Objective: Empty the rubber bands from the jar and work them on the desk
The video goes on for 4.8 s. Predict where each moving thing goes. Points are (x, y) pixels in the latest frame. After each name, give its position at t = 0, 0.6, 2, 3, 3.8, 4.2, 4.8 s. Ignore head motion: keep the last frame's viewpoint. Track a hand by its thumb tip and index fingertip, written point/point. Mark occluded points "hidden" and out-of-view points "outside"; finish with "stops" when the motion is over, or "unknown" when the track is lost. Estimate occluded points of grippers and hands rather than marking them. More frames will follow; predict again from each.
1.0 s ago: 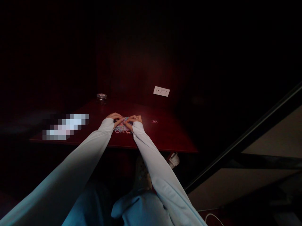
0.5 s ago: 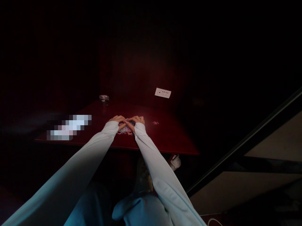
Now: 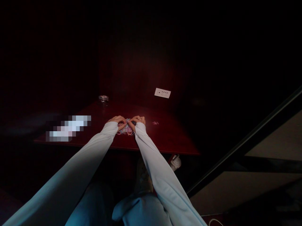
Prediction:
pink rubber band: hidden (130, 121) (156, 123) hidden hidden hidden hidden
left hand: (126, 124)/(125, 124) (126, 123)/(125, 124) (124, 121)/(123, 122) (124, 118)/(125, 125) (125, 119)/(125, 124) (123, 116)/(124, 124) (120, 114)/(122, 124)
right hand: (127, 120)/(128, 122) (129, 119)/(129, 122) (159, 120)/(158, 122) (135, 115)/(132, 125) (134, 115)/(131, 125) (134, 115)/(129, 123) (131, 118)/(127, 124)

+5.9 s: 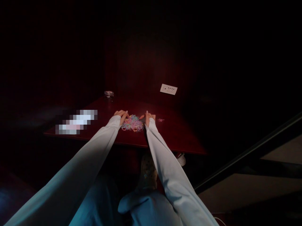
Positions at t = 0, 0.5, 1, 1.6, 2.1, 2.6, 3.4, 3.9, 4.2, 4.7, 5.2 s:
pile of colorful rubber bands: (133, 124) (139, 123) (139, 125) (136, 123) (133, 123) (136, 123) (134, 123) (133, 122) (135, 122) stops
left hand: (128, 110)/(130, 117) (136, 120)/(138, 116) (138, 124)/(140, 122) (130, 114)/(132, 110) (116, 105)/(124, 107) (132, 120)/(134, 118) (132, 124)/(134, 119) (131, 117)/(133, 117) (132, 117)/(133, 117) (136, 123)/(137, 120) (134, 120)/(134, 120)
right hand: (149, 108)/(141, 118) (150, 113)/(146, 121) (149, 112)/(144, 120) (148, 110)/(142, 115) (145, 111)/(139, 115) (140, 115)/(136, 122) (136, 119)/(135, 122) (132, 124)/(134, 124) (135, 120)/(136, 121) (136, 118)/(137, 119) (138, 116)/(138, 118)

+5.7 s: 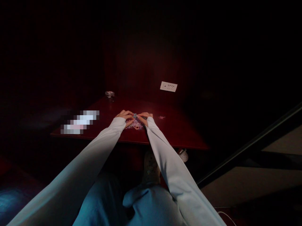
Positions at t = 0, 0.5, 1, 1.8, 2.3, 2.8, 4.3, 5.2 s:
pink rubber band: hidden hidden hidden hidden hidden hidden (136, 118) (146, 112)
right hand: (137, 116)/(136, 116) (139, 114)/(137, 118) (134, 121)/(134, 118) (135, 120)/(135, 119) (134, 119)/(134, 118) (135, 119)/(135, 118) (134, 119)/(134, 118) (148, 108)/(147, 111)

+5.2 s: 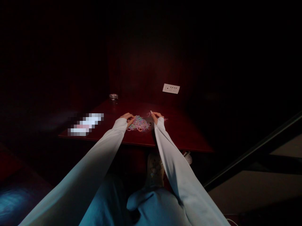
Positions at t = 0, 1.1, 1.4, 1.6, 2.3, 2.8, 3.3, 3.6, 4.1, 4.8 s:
pink rubber band: (149, 114) (146, 116) (167, 118) (166, 118) hidden hidden hidden hidden hidden hidden
left hand: (134, 119)/(134, 120) (135, 119)/(133, 121) (134, 120)/(133, 122) (134, 119)/(133, 122) (134, 120)/(133, 122) (134, 120)/(133, 122) (132, 118)/(133, 117) (131, 116)/(131, 115) (125, 111)/(128, 115) (135, 126)/(136, 118)
right hand: (151, 110)/(149, 113) (146, 113)/(146, 117) (169, 114)/(168, 118) (167, 116)/(167, 120) (173, 116)/(170, 120) (173, 116)/(170, 120) (170, 115)/(165, 118) (150, 116)/(150, 125) (143, 117)/(141, 125) (143, 117)/(140, 126)

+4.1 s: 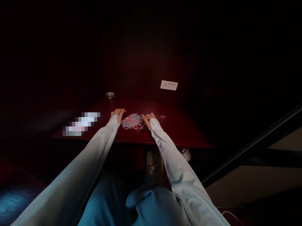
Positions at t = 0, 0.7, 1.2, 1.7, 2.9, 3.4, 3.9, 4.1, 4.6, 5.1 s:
left hand: (122, 109)/(126, 113) (133, 124)/(134, 116) (132, 123)/(134, 116) (133, 124)/(135, 117) (132, 122)/(134, 117) (132, 122)/(134, 117) (133, 122)/(134, 117) (132, 122)/(134, 117) (132, 121)/(134, 117) (136, 120)/(137, 121)
right hand: (141, 115)/(139, 123) (141, 115)/(138, 124) (141, 115)/(139, 124) (141, 118)/(139, 125) (137, 127)/(138, 125) (136, 125)/(138, 125) (138, 127)/(138, 126) (138, 127)/(138, 126) (137, 126)/(138, 126) (136, 122)/(138, 123)

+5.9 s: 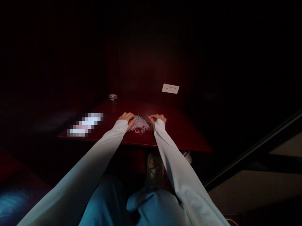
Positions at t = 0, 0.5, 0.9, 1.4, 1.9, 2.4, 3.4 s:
pink rubber band: (148, 117) (164, 119) (163, 119) hidden hidden hidden hidden
left hand: (135, 119)/(136, 120) (131, 115)/(132, 118) (128, 115)/(129, 117) (130, 120)/(130, 119) (131, 121)/(130, 119) (137, 126)/(139, 121) (134, 119)/(135, 121)
right hand: (146, 117)/(146, 119) (166, 118)/(166, 119) (170, 116)/(168, 116) (149, 117)/(150, 125) (147, 113)/(142, 123) (141, 116)/(141, 116) (142, 113)/(138, 119)

